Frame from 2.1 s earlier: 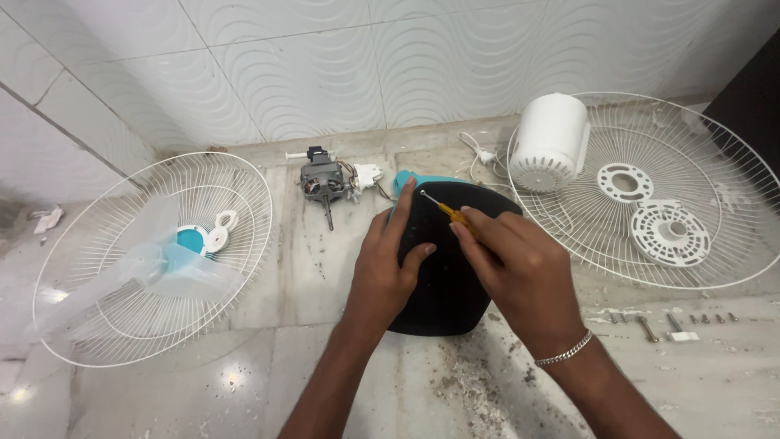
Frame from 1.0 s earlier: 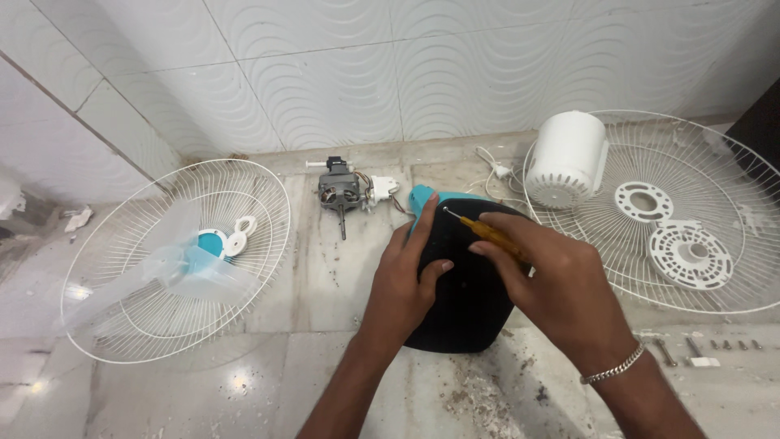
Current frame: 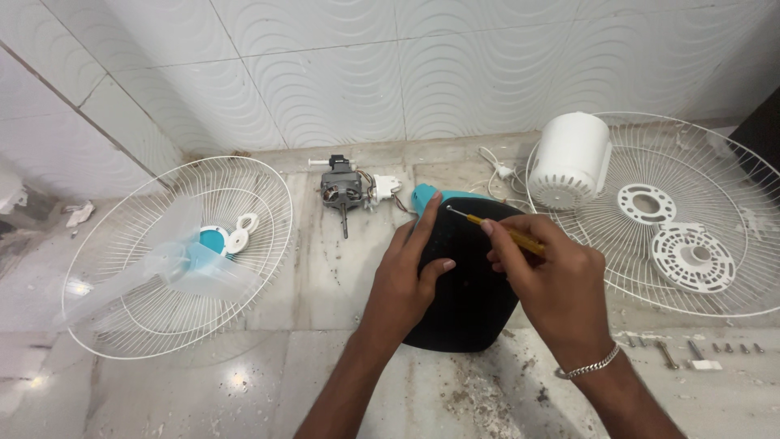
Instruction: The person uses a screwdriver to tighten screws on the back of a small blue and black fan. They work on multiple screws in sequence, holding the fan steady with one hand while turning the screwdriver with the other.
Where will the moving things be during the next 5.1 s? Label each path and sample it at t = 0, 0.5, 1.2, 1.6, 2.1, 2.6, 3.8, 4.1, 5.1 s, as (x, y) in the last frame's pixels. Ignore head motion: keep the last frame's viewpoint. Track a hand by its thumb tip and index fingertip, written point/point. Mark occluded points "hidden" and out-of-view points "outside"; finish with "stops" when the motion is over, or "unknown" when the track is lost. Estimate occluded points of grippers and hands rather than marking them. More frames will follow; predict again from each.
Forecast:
yellow-handled screwdriver: (492, 228) (481, 229) (489, 226) (488, 231) (474, 227) (503, 221) (488, 232) (475, 232) (493, 222)
right hand: (490, 235)/(497, 226) (480, 246)/(486, 226) (495, 232)/(496, 229) (484, 237)/(488, 225) (478, 249)/(476, 225) (501, 231)/(504, 209) (487, 236)/(505, 241) (471, 244)/(485, 232) (494, 225)/(502, 213)

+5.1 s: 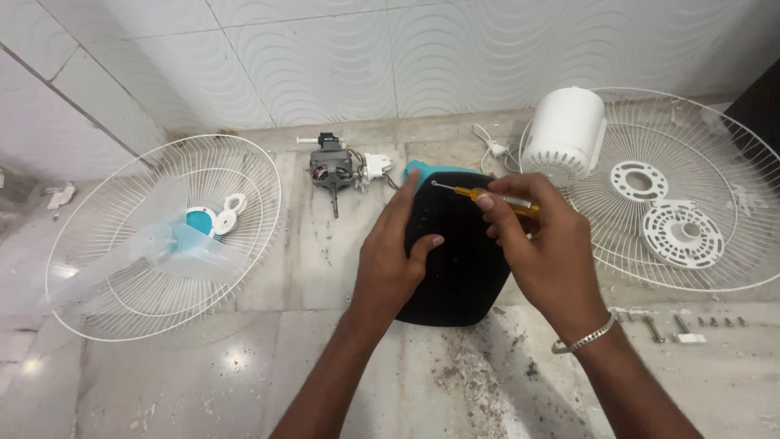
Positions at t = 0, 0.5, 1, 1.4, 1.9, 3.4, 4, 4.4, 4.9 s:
yellow-handled screwdriver: (483, 198) (476, 202) (471, 200) (460, 193) (462, 197) (465, 198) (462, 200) (490, 190) (481, 196)
right hand: (484, 200)/(493, 188) (471, 208)/(482, 196) (471, 214)/(479, 194) (467, 215)/(467, 193) (490, 219)/(467, 197) (467, 213)/(471, 192) (485, 219)/(463, 200) (492, 197)/(496, 184) (483, 201)/(490, 191)

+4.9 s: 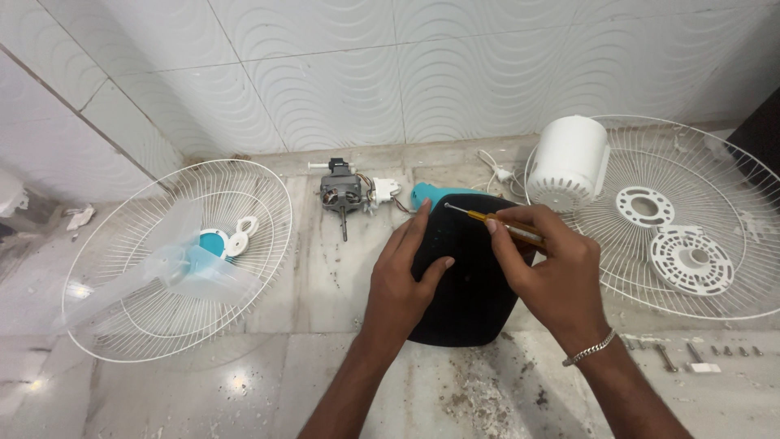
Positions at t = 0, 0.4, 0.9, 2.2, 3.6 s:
right hand: (493, 226)/(500, 215) (478, 241)/(484, 224) (497, 237)/(490, 222) (497, 227)/(502, 212) (498, 228)/(504, 208)

